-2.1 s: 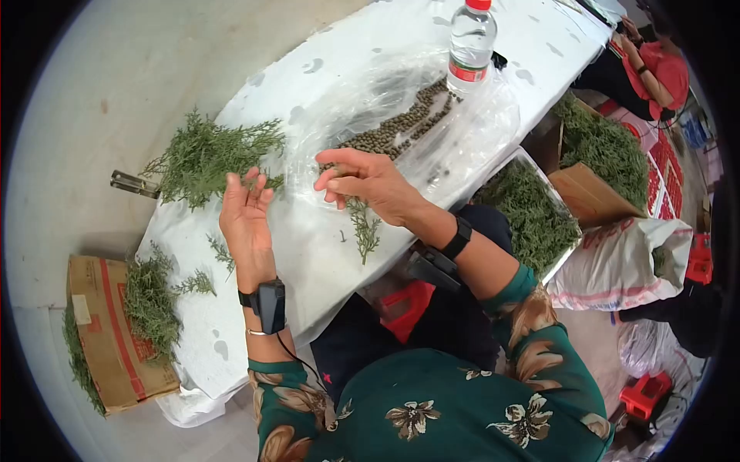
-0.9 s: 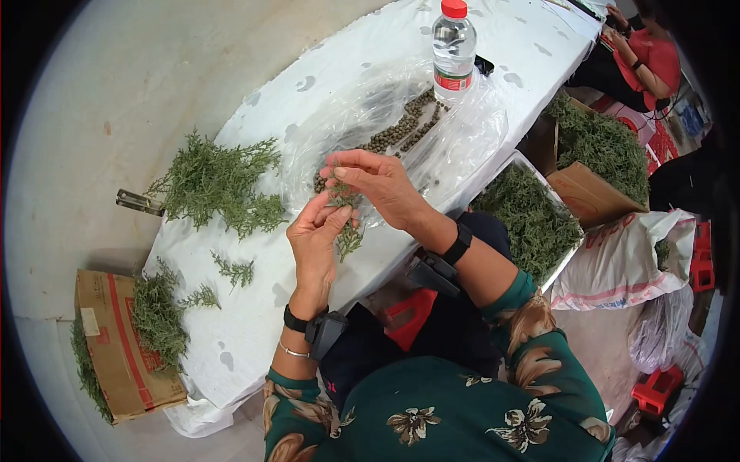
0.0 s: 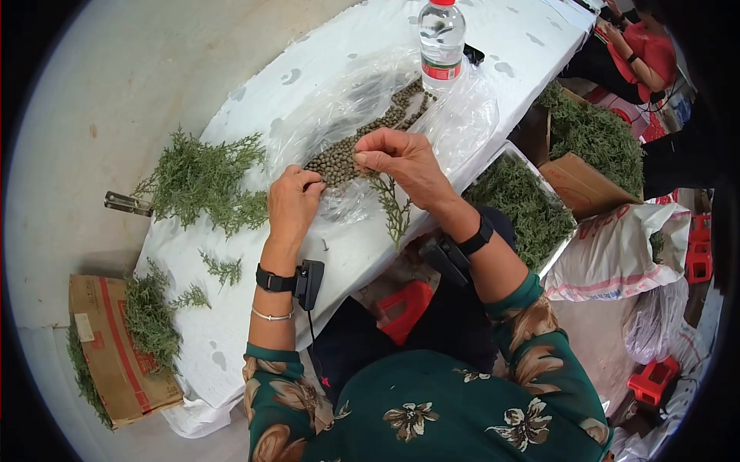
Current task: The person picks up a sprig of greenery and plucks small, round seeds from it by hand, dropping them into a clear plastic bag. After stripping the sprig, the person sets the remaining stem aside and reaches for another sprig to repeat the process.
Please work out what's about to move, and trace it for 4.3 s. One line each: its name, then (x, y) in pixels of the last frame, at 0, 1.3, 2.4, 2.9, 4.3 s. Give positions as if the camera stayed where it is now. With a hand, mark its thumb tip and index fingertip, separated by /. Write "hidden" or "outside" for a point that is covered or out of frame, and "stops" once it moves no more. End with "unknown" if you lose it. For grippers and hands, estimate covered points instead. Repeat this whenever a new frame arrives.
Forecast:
green cypress sprig: (391, 206) (353, 217) (355, 219) (357, 220) (362, 224)
left hand: (317, 184)/(316, 177) (296, 175)/(306, 171) (304, 179)/(310, 169) (307, 180)/(311, 170) (311, 184)/(313, 173)
right hand: (361, 156)/(357, 153) (322, 175)/(323, 174) (325, 175)/(324, 176) (325, 176)/(326, 176) (331, 179)/(332, 179)

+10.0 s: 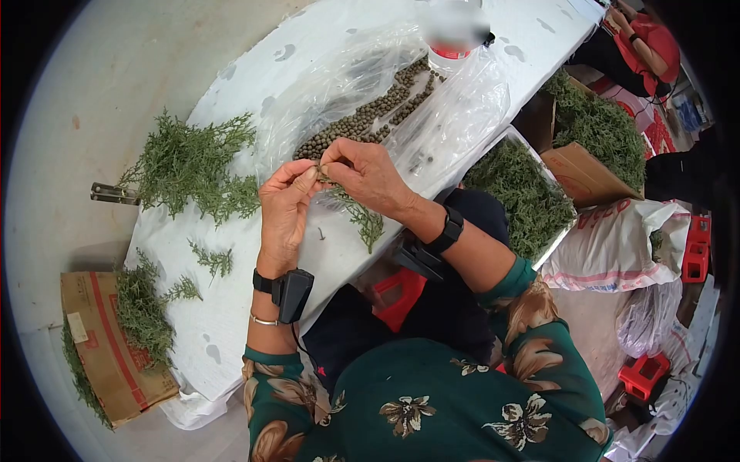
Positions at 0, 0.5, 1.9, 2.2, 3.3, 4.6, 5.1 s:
green cypress sprig: (212, 259) (212, 259) (212, 259) (212, 259) (212, 259) (215, 267) (326, 202)
left hand: (309, 169)/(313, 160) (313, 173)/(315, 163) (314, 171)/(315, 160) (304, 163)/(300, 143) (142, 340)/(144, 341) (207, 260)/(195, 239) (312, 198)/(313, 183)
right hand: (329, 166)/(329, 168) (330, 168)/(330, 168) (329, 165)/(328, 162) (327, 154)/(325, 153) (304, 156)/(296, 149) (317, 187)/(306, 173) (344, 154)/(330, 150)

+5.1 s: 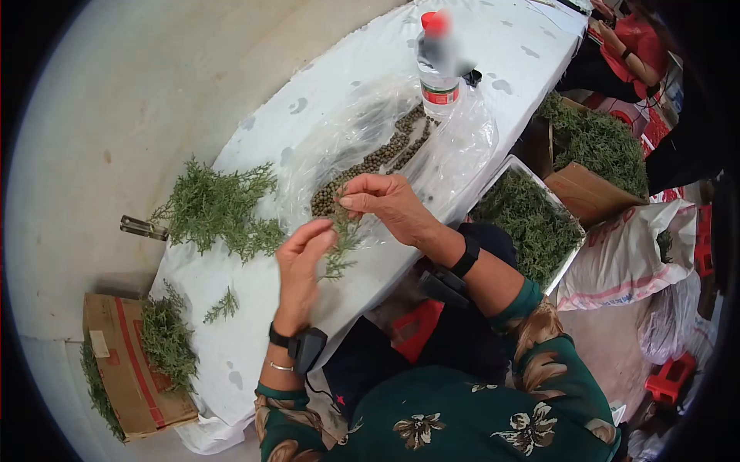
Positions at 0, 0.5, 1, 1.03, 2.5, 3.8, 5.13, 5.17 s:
green cypress sprig: (340, 240) (387, 196) (384, 221) (386, 222) (378, 240) (384, 247) stops
small green cypress sprig: (222, 306) (194, 326) (203, 320) (202, 322) (200, 311) stops
left hand: (328, 237)/(329, 225) (206, 330)/(195, 323) (219, 335)/(199, 314) (215, 331)/(195, 312) (320, 205)/(328, 199) (330, 211)/(335, 200) stops
right hand: (353, 199)/(341, 196) (380, 156)/(365, 154) (353, 183)/(346, 184) (354, 182)/(347, 184) (338, 196)/(336, 197) (345, 201)/(349, 198) stops

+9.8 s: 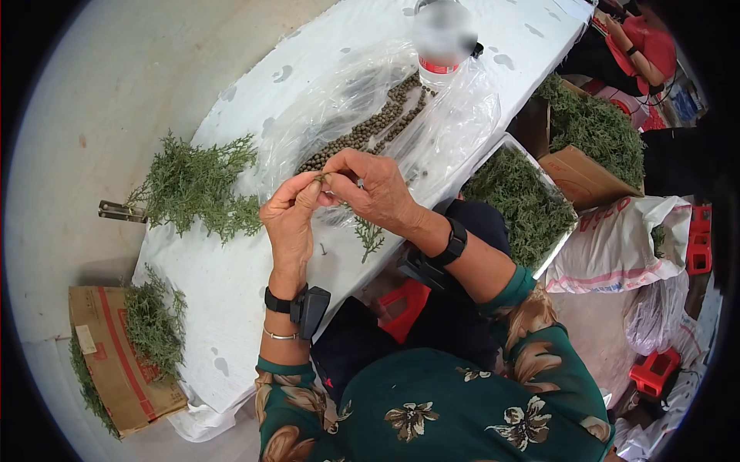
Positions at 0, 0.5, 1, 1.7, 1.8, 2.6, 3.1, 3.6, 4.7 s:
green cypress sprig: (365, 229) (364, 233) (363, 233) (365, 236) (364, 233) (359, 233) (206, 291) hidden hidden
left hand: (314, 184)/(317, 173) (311, 183)/(316, 172) (311, 181)/(316, 172) (313, 183)/(318, 174) (312, 184)/(318, 174) (317, 179)/(318, 167) (194, 275)/(187, 260) (163, 308)/(149, 305) (185, 242)/(172, 235)
right hand: (333, 177)/(331, 175) (332, 177)/(333, 175) (332, 176)/(333, 175) (333, 177)/(334, 178) (332, 178)/(333, 178) (331, 171)/(330, 169) (291, 184)/(284, 178) (312, 174)/(305, 171) (280, 206)/(275, 188)

